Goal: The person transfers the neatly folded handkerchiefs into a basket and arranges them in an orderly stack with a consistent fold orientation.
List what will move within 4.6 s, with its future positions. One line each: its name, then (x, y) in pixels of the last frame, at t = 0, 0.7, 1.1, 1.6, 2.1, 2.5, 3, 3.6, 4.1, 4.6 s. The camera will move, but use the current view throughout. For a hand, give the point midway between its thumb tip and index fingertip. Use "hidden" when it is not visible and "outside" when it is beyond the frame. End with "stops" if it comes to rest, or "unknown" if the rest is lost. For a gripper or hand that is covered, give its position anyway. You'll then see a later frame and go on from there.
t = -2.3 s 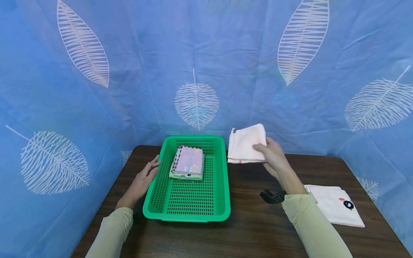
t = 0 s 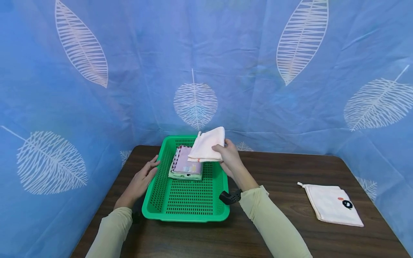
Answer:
pale pink folded handkerchief: (208, 146) (200, 149) (196, 149) (189, 149) (186, 149) (187, 151) (185, 153) (187, 156) (187, 158) (188, 160)
right hand: (221, 141) (213, 143) (210, 144) (203, 145) (200, 145) (201, 148) (199, 151) (200, 156) (202, 156) (206, 155)

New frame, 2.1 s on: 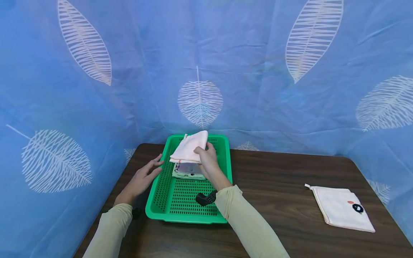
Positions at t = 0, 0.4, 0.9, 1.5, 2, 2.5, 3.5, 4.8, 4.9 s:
pale pink folded handkerchief: (190, 148) (190, 150) (189, 152) (191, 155) (191, 158) stops
right hand: (204, 145) (205, 148) (203, 150) (204, 155) (206, 156) (210, 154) (199, 150) stops

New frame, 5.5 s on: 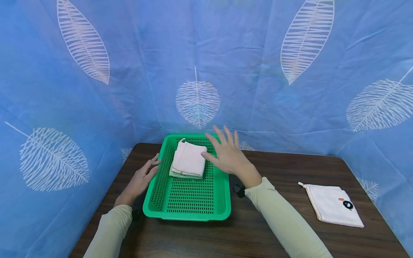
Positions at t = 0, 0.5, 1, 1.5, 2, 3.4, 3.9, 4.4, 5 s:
right hand: (209, 143) (219, 145) (229, 144) unknown

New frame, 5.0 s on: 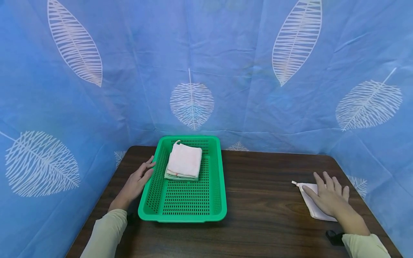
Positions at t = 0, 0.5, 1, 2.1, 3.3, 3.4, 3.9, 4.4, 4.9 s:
white handkerchief with black emblem: (316, 206) (316, 206) (316, 206) (324, 201) (323, 201) (323, 200) (322, 199) (321, 197) (320, 191)
right hand: (315, 179) (324, 185) (326, 191) (335, 198) (339, 199) (339, 199) (342, 194) (343, 192) (341, 186)

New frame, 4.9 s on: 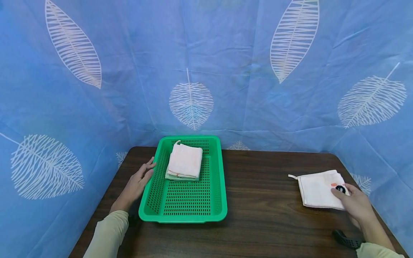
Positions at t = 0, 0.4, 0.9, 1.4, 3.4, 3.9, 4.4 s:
white handkerchief with black emblem: (322, 190) (321, 186) (317, 185) (311, 183) hidden (284, 174) (277, 172)
right hand: (344, 185) (343, 181) (339, 180) (332, 178) unknown

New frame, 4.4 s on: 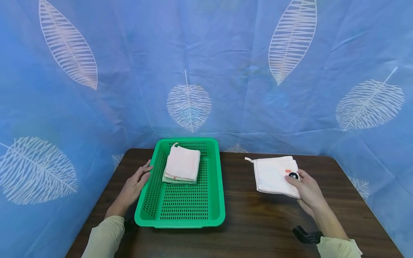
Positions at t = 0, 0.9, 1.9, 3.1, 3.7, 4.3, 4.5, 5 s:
white handkerchief with black emblem: (276, 176) (261, 170) (240, 166) (212, 158) (206, 157) (198, 155) (197, 154) (192, 154)
right hand: (293, 171) (277, 165) (255, 162) (228, 153) (221, 153) (214, 151) (213, 150) (208, 150)

